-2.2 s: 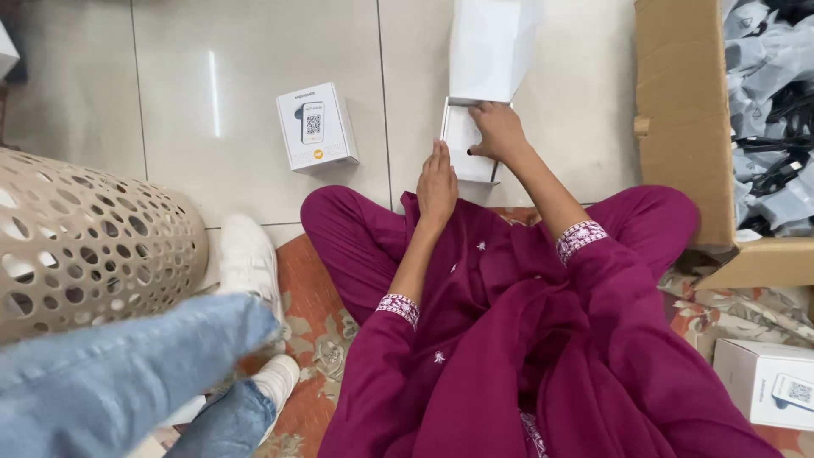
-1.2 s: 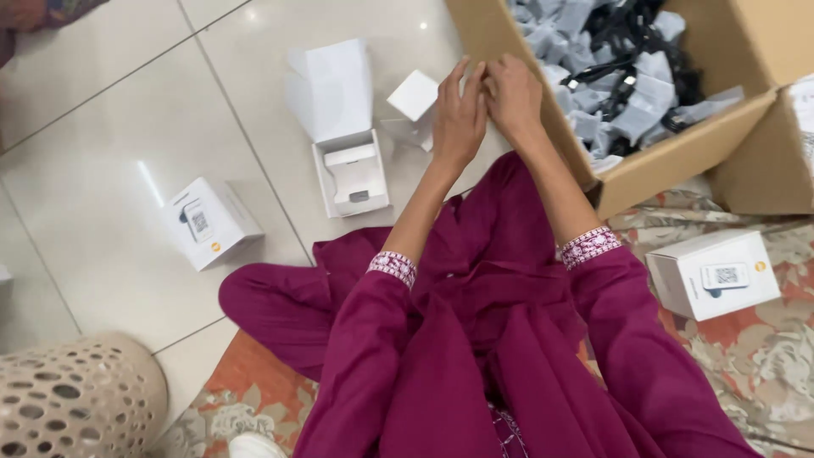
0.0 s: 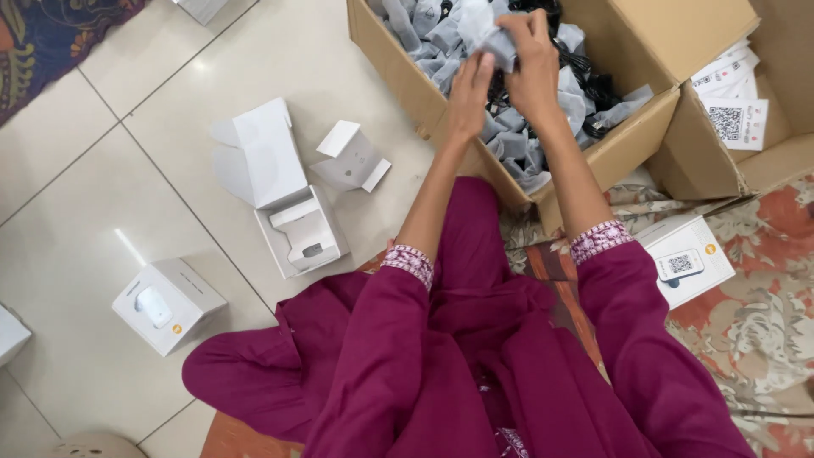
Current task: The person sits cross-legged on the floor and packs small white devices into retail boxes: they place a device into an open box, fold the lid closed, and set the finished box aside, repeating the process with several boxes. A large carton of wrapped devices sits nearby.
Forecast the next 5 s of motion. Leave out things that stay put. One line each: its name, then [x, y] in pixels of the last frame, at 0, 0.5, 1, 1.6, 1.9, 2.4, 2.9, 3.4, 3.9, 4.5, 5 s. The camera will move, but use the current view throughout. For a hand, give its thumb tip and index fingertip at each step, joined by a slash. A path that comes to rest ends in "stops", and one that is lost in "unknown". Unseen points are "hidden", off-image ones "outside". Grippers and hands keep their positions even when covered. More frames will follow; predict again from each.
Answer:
coiled black cable: hidden [286, 192] [294, 219] hidden hidden hidden [288, 254] [302, 244] [295, 229] [282, 233] [267, 240]
power adapter in translucent wrap: [491, 42] [206, 242] [247, 292] [251, 278] [258, 284] [235, 298] [264, 281] [266, 289] [266, 267] [270, 252] [268, 248]
left hand: [487, 61]/[484, 47] [247, 209]/[241, 209] [287, 272]/[273, 269] [303, 258]/[299, 246] [318, 272]/[307, 258] [289, 249]/[293, 243] [317, 256]/[317, 249] [303, 256]/[303, 253] [300, 241]/[302, 238] stops
right hand: [509, 51]/[501, 20] [287, 207]/[275, 181] [301, 229]/[291, 212] [304, 245]/[304, 232] [286, 235]/[289, 232] [303, 282]/[263, 252] [315, 261]/[291, 240] [318, 266]/[302, 240] [316, 252]/[297, 232] [321, 234]/[298, 219] [324, 232]/[300, 213]

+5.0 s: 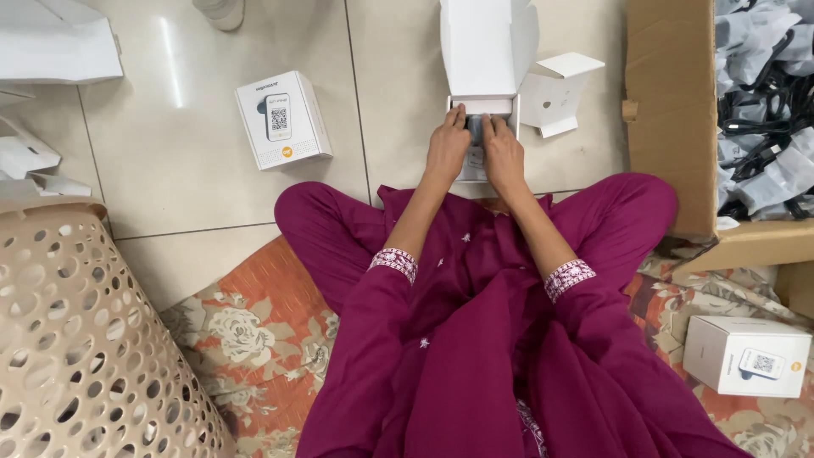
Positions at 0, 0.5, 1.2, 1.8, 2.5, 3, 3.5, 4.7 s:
folded white cardboard insert: [556, 93] [556, 93] [561, 89] [555, 150] [509, 120] [512, 94] [508, 92] [503, 142]
power adapter in translucent wrap: [474, 129] [477, 122] [496, 125] [496, 125] hidden hidden hidden hidden
left hand: [455, 142]/[462, 135] [463, 137]/[460, 134] [485, 130]/[482, 94] [493, 161]/[506, 81] [478, 140]/[465, 78] [498, 128]/[482, 105] [495, 127]/[480, 102] [460, 165]/[470, 101]
right hand: [495, 146]/[489, 113] [487, 137]/[484, 132] [573, 96]/[589, 83] [547, 116]/[539, 96] [548, 70]/[546, 49] [506, 145]/[500, 140] [507, 139]/[502, 137] [529, 165]/[528, 94]

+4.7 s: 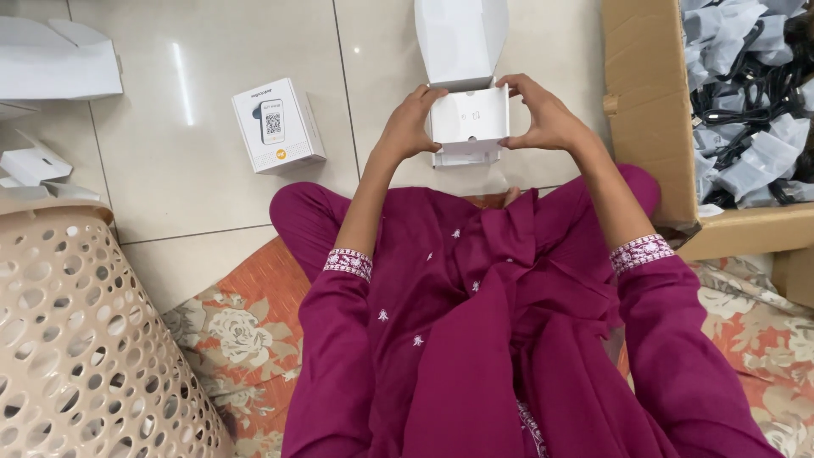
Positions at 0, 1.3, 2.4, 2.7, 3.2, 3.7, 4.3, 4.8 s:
white retail box with hinged lid: [467, 126] [467, 126] [473, 109] [470, 110] [466, 109] [472, 112] stops
left hand: [437, 153]/[444, 89] [447, 151]/[451, 102] [443, 138]/[437, 103] stops
right hand: [502, 148]/[497, 78] [511, 148]/[502, 79] [475, 129]/[472, 105] [474, 131]/[471, 102] [476, 122]/[464, 110] [477, 159]/[466, 97] [479, 152]/[455, 101] [483, 132]/[472, 80]

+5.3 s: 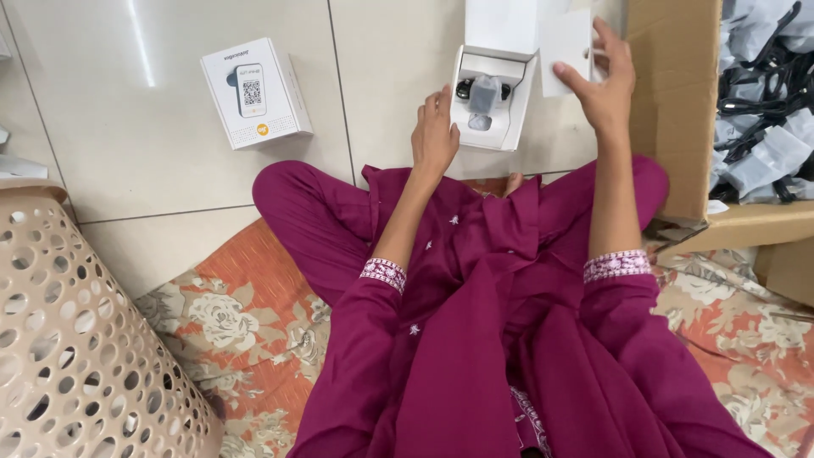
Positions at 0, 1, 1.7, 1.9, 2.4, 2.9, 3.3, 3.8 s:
white retail box with hinged lid: [491, 99] [462, 111] stops
folded white cardboard insert: [568, 53] [533, 21] [569, 108] stops
coiled black cable: [481, 90] [447, 105] [435, 104] [439, 107] [452, 104] [450, 101] hidden hidden
power adapter in translucent wrap: [483, 97] [483, 97] [450, 104] [461, 102] [483, 113] [466, 109] [461, 93] [451, 85]
left hand: [451, 125]/[445, 83] [436, 135]/[441, 134] [433, 131]/[438, 128] [437, 130]/[441, 128] [437, 123]/[436, 122] [440, 117]/[439, 115] [449, 109]/[447, 105] [448, 103]/[447, 99]
right hand: [551, 75]/[586, 21] [558, 80]/[552, 50] [451, 114]/[455, 75] [456, 119]/[465, 82] [468, 112]/[489, 88] [453, 124]/[467, 111] [462, 103]/[468, 90] [464, 92]/[464, 76]

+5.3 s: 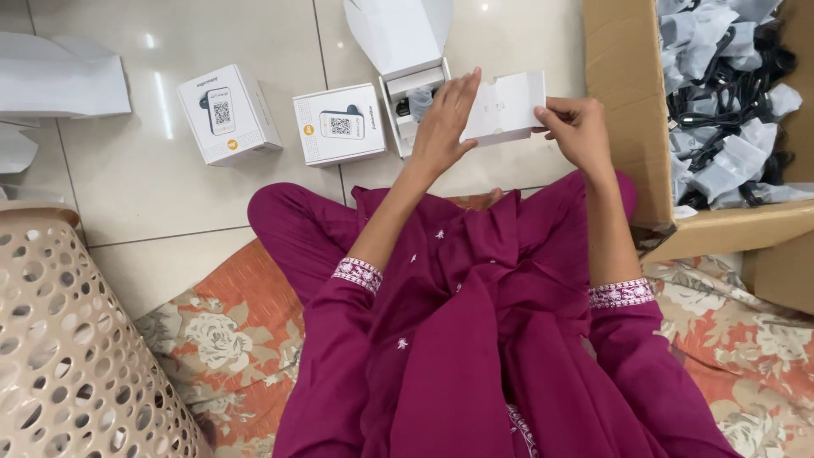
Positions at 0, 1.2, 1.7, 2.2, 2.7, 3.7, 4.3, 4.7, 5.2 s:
white retail box with hinged lid: [420, 109] [420, 109] [420, 109] [438, 107] [442, 116] [450, 130] [454, 134] [449, 139] [453, 133]
folded white cardboard insert: [504, 108] [440, 111] [448, 110] [443, 111] [449, 118] stops
left hand: [479, 148]/[476, 70] [429, 137]/[404, 62] [429, 142]/[420, 65] [443, 151]/[394, 97] [435, 151]/[410, 100] [421, 135]/[413, 114] [421, 149]/[417, 133] [423, 86]/[399, 80] [426, 163]/[415, 134]
right hand: [542, 107]/[539, 100] [469, 124]/[449, 60] [479, 126]/[452, 65] [455, 138]/[440, 97] [436, 86]/[447, 56] [490, 143]/[492, 147] [487, 158]/[488, 147] [500, 74]/[508, 82] [454, 141]/[453, 125]

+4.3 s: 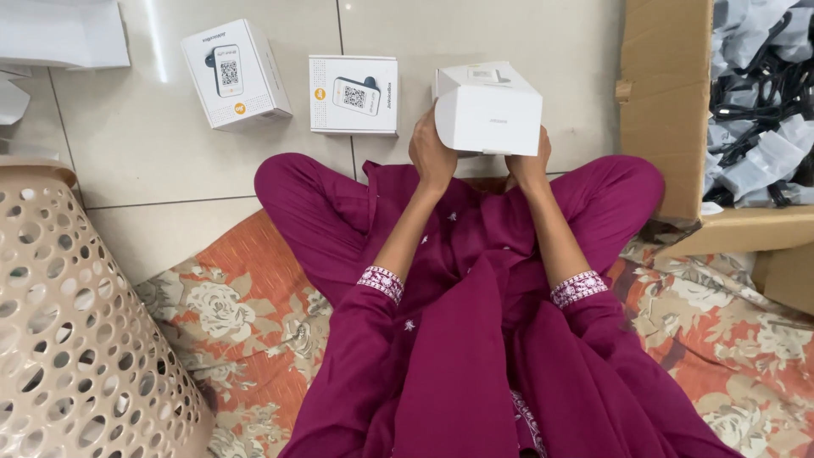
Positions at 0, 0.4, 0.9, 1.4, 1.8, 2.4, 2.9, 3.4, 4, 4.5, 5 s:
white retail box with hinged lid: [483, 114] [477, 120] [480, 114] [482, 109] [477, 109] [474, 93] stops
folded white cardboard insert: [473, 97] [473, 97] [476, 102] [474, 100] [578, 50] [562, 92] stops
coiled black cable: hidden hidden hidden hidden [471, 100] [463, 100] [483, 83] [464, 76] hidden hidden [480, 62]
power adapter in translucent wrap: hidden hidden hidden hidden [474, 108] [481, 105] [502, 93] [474, 84] [467, 78] [471, 71] [465, 77]
left hand: [447, 129]/[445, 111] [456, 60]/[430, 52] [449, 144]/[441, 112] [454, 142]/[445, 109] [446, 141]/[437, 110] [451, 126]/[455, 127] [462, 97]/[460, 99] [453, 97]/[454, 90] [453, 88]/[455, 85] [455, 84]/[456, 82] [446, 88]/[449, 79]
right hand: [513, 142]/[515, 130] [541, 52]/[547, 61] [482, 122]/[482, 105] [484, 113]/[486, 115] [600, 78]/[598, 77] [488, 122]/[476, 98] [496, 113]/[509, 78] [478, 108]/[463, 82] [482, 96]/[472, 73] [476, 86]/[473, 72] [472, 86]/[469, 78]

